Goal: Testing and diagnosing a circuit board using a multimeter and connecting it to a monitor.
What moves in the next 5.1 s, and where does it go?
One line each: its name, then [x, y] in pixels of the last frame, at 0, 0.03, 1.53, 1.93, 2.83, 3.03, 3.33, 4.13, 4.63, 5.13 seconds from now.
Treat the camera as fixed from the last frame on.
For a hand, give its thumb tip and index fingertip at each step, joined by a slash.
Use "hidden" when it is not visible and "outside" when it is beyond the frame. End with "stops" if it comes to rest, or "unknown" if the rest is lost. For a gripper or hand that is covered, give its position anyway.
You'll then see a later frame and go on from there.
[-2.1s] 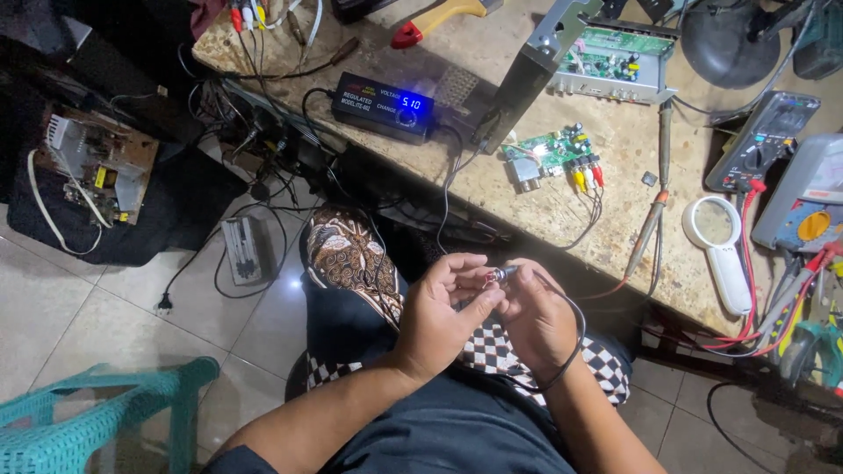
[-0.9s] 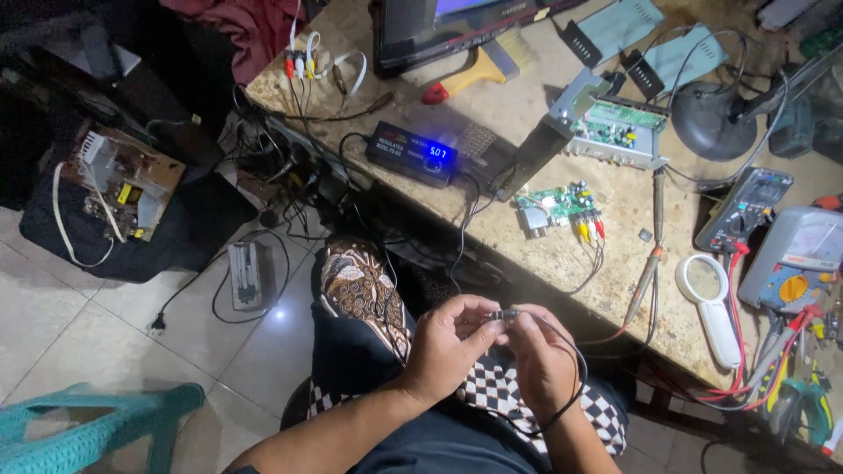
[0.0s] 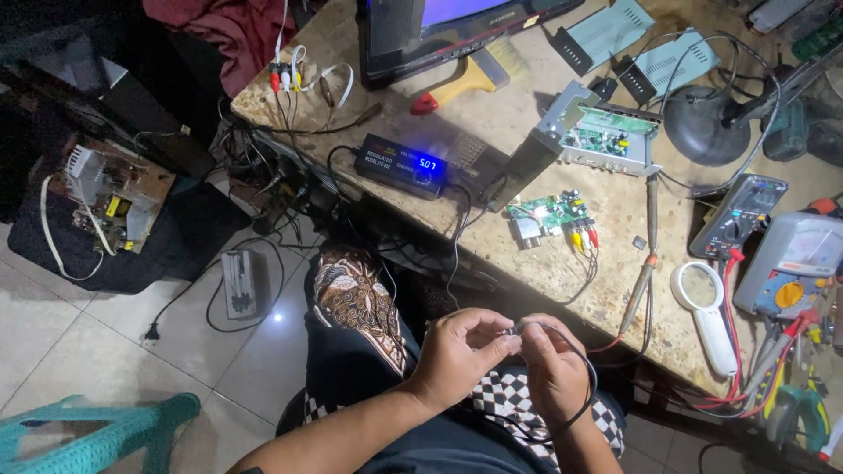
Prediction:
black power cable with barrel plug: [519, 329] [518, 329] [519, 324] [519, 323] [519, 339] [521, 348] [516, 342] [577, 280] stops
small power socket with thin wires: [507, 332] [506, 332] [504, 325] [506, 324] [501, 335] [502, 345] [503, 340] [568, 274] [568, 281] [568, 282]
left hand: [521, 343]/[511, 331] [519, 343]/[510, 331] [501, 338]/[499, 320] [500, 334]/[499, 324] [503, 345]/[491, 326] [503, 356]/[492, 327] [506, 352]/[494, 324] [570, 280]/[563, 244] [572, 286]/[573, 274] [570, 286]/[572, 276]
right hand: [532, 328]/[524, 323] [531, 327]/[524, 323] [529, 318]/[522, 310] [528, 319]/[522, 311] [532, 343]/[525, 330] [553, 345]/[529, 341] [526, 352]/[509, 352] [582, 290]/[574, 283] stops

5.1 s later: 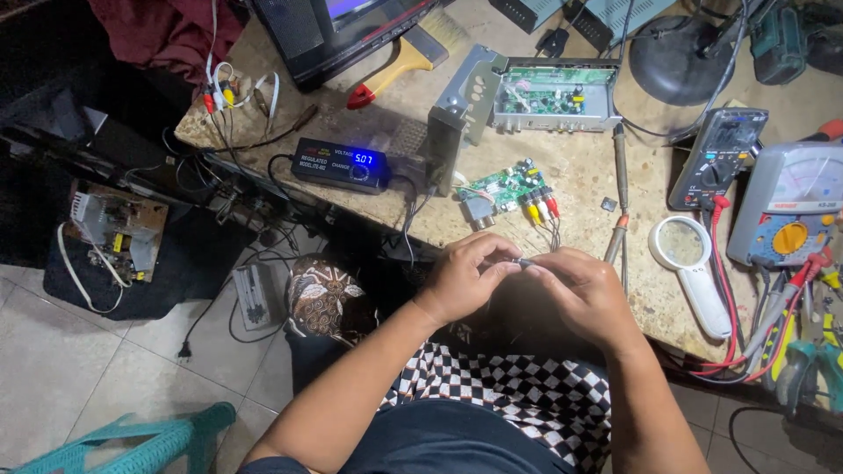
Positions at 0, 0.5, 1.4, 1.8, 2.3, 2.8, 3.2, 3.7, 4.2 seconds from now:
left hand: [519, 265]/[519, 255] [519, 265]/[520, 253] [515, 256]/[508, 232] [516, 256]/[508, 233] [514, 257]/[507, 233] [514, 258]/[508, 236] [517, 260]/[510, 236] stops

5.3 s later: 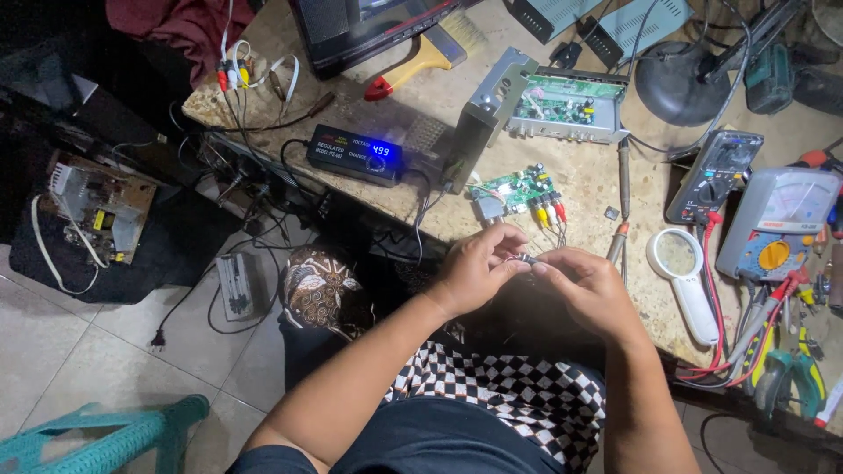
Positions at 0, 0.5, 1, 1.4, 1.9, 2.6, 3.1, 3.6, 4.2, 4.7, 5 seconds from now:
black power cable with barrel plug: [532, 261] [531, 261] [531, 260] [535, 257] [543, 257] [560, 255] [551, 273] [545, 268] stops
small power socket with thin wires: [522, 257] [521, 257] [522, 256] [522, 255] [528, 254] [542, 250] [540, 252] [538, 254] [545, 250] [542, 256] [542, 256]
black digital multimeter: [714, 178] [714, 178] [714, 178] [714, 178] [714, 178] [714, 178] [714, 178] [714, 176] [704, 174] [694, 176] [697, 175]
left hand: [525, 264]/[524, 238] [527, 266]/[525, 237] [528, 265]/[529, 234] [527, 261]/[531, 234] [531, 259]/[531, 234] [538, 255]/[543, 242] [538, 263]/[546, 257] [530, 260]/[541, 236] [534, 258]/[543, 243] [533, 268]/[539, 236] [533, 270]/[539, 235]
right hand: [534, 268]/[530, 267] [535, 268]/[530, 267] [532, 269]/[528, 266] [541, 259]/[534, 259] [548, 254]/[540, 253] [571, 249]/[573, 240] [738, 323]/[732, 313] [732, 336]/[732, 334] [640, 320]/[640, 311] [635, 379]/[648, 369] [657, 372]/[645, 370]

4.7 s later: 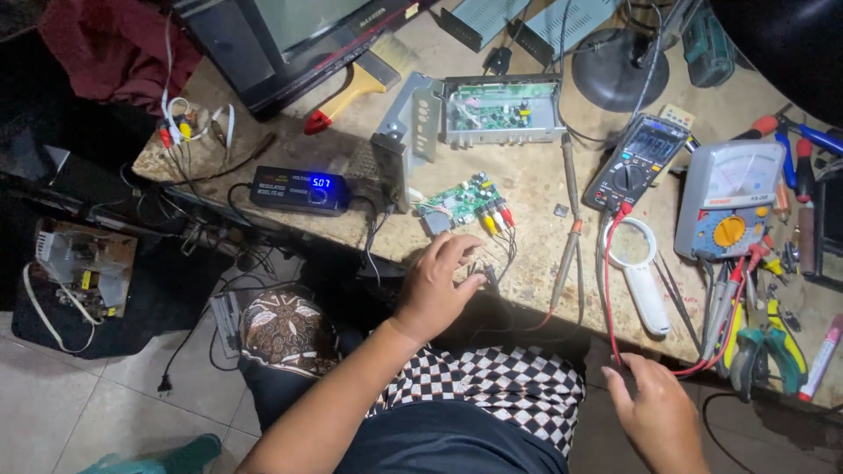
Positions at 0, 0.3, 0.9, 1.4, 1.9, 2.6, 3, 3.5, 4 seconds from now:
black power cable with barrel plug: [490, 276] [490, 276] [497, 281] [551, 271] [556, 221] [545, 221] stops
small power socket with thin wires: [485, 266] [485, 266] [492, 271] [552, 259] [554, 208] [548, 208] stops
gray test probe with red lead: hidden hidden hidden hidden hidden hidden hidden [727, 313] [730, 295]
gray test probe with black lead: hidden hidden hidden hidden hidden hidden hidden [716, 309] [719, 292]
left hand: [481, 279]/[480, 247] [481, 281]/[479, 246] [485, 277]/[484, 250] [532, 279]/[523, 244] [528, 286]/[531, 265] [535, 291]/[531, 275] [528, 293]/[529, 283] [561, 334]/[561, 323] [648, 375]/[633, 368]
right hand: [605, 374]/[619, 363] [621, 367]/[612, 365] [510, 344]/[523, 311] [537, 295]/[536, 302] [548, 239]/[555, 241] [536, 244]/[555, 242] [599, 347]/[601, 355] [631, 382]/[649, 389] [705, 320]/[722, 327]

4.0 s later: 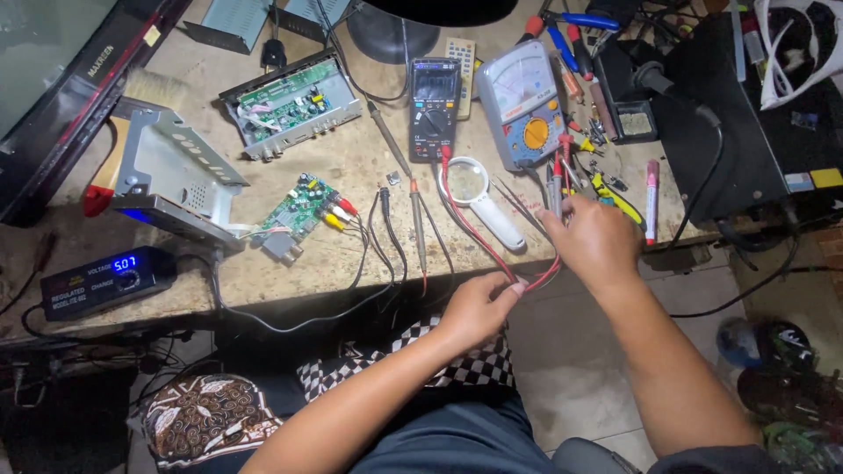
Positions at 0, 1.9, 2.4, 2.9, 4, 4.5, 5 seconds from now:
gray test probe with red lead: [558, 188] hidden [508, 309] [329, 414] [275, 330] [287, 345] [308, 345]
gray test probe with black lead: [549, 190] hidden hidden hidden [383, 236] [330, 287] [324, 315]
left hand: [524, 289]/[517, 287] [492, 283]/[484, 301] [416, 352]/[407, 323] [337, 373]/[334, 352] [298, 291]/[290, 279] [302, 290]/[305, 273] [297, 308]/[302, 303]

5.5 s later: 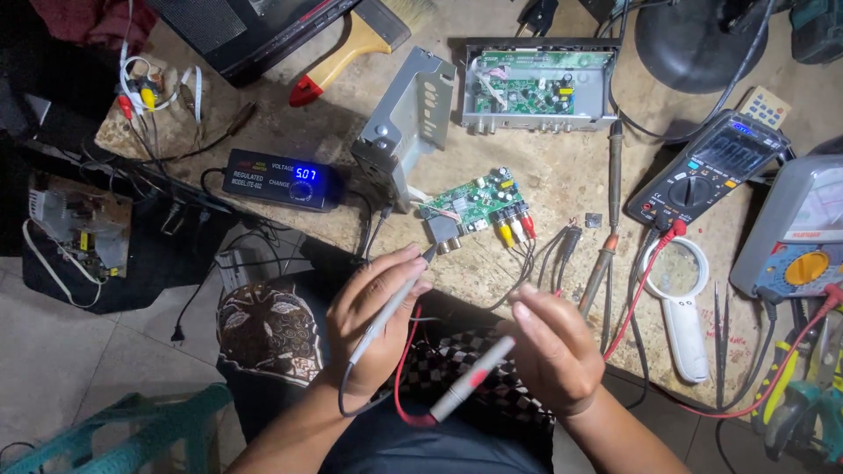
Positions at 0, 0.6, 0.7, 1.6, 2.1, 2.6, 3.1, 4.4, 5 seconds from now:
gray test probe with red lead: [473, 377] [590, 246] [573, 242] [540, 233] stops
gray test probe with black lead: [389, 308] [391, 270] stops
left hand: [426, 287]/[420, 265] [413, 255]/[419, 239] [412, 254]/[418, 238] [415, 250]/[416, 239] [415, 252]/[416, 239] [415, 252]/[416, 241] stops
right hand: [505, 323]/[523, 310] [549, 224]/[550, 208] [532, 219]/[534, 207] [500, 215]/[507, 210] [503, 213]/[507, 209] [503, 214]/[511, 209] [500, 215]/[506, 208] [505, 216]/[515, 209] [502, 216]/[506, 211]

